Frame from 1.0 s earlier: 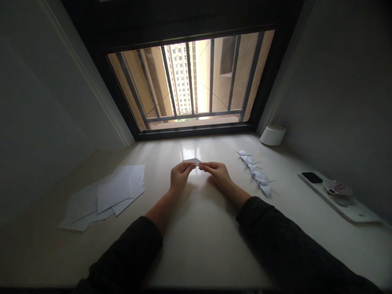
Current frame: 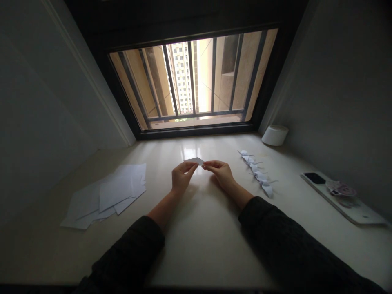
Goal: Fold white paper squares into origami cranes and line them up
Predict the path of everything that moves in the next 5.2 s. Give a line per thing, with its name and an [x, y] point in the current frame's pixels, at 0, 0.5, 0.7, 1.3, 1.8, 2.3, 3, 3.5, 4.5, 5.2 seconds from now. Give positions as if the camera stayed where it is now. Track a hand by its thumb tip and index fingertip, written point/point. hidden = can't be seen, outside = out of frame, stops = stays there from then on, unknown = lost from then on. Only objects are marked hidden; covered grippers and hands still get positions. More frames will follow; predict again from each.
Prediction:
partly folded white paper crane: [197, 162] [197, 162] [197, 162] [198, 163] [196, 164] [197, 170] [200, 166] [202, 167] [203, 166] [203, 163]
left hand: [198, 166]/[197, 164] [197, 166]/[193, 165] [197, 165]/[191, 166] [198, 165]/[191, 165] [194, 164]/[187, 164] [194, 167]/[195, 162] [196, 166]/[196, 164] [199, 167]/[199, 164] [200, 169]/[199, 166] [196, 166]/[196, 163]

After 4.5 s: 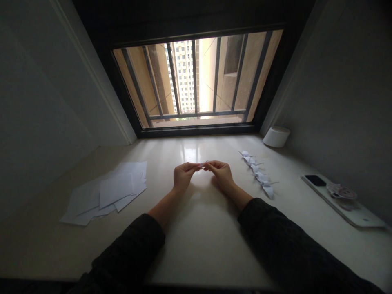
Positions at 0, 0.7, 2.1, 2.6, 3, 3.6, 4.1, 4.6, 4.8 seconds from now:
right hand: [205, 164]/[204, 165] [203, 167]/[202, 164] [205, 165]/[205, 163] [205, 165]/[206, 162] [207, 164]/[209, 163] [207, 163]/[210, 162] stops

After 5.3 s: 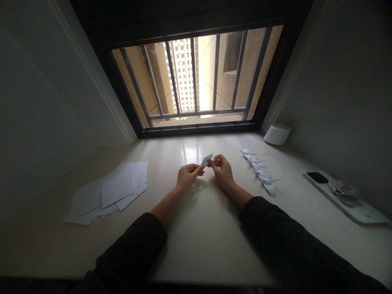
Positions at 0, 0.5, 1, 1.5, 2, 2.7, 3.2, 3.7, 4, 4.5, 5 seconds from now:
partly folded white paper crane: [206, 161] [211, 162] [211, 162] [212, 161] [211, 162] [201, 165] [201, 164] [200, 162] stops
left hand: [204, 167]/[204, 169] [205, 169]/[205, 171] [206, 169]/[206, 172] [207, 168]/[206, 174] [206, 172]/[201, 178] [200, 165]/[200, 167] [203, 169]/[204, 167] [202, 167]/[202, 165] stops
right hand: [208, 160]/[214, 163] [208, 162]/[219, 162] [207, 162]/[219, 162] [208, 162]/[220, 162] [208, 162]/[219, 161] [203, 170]/[208, 159] [204, 167]/[205, 164] [204, 164]/[203, 162] stops

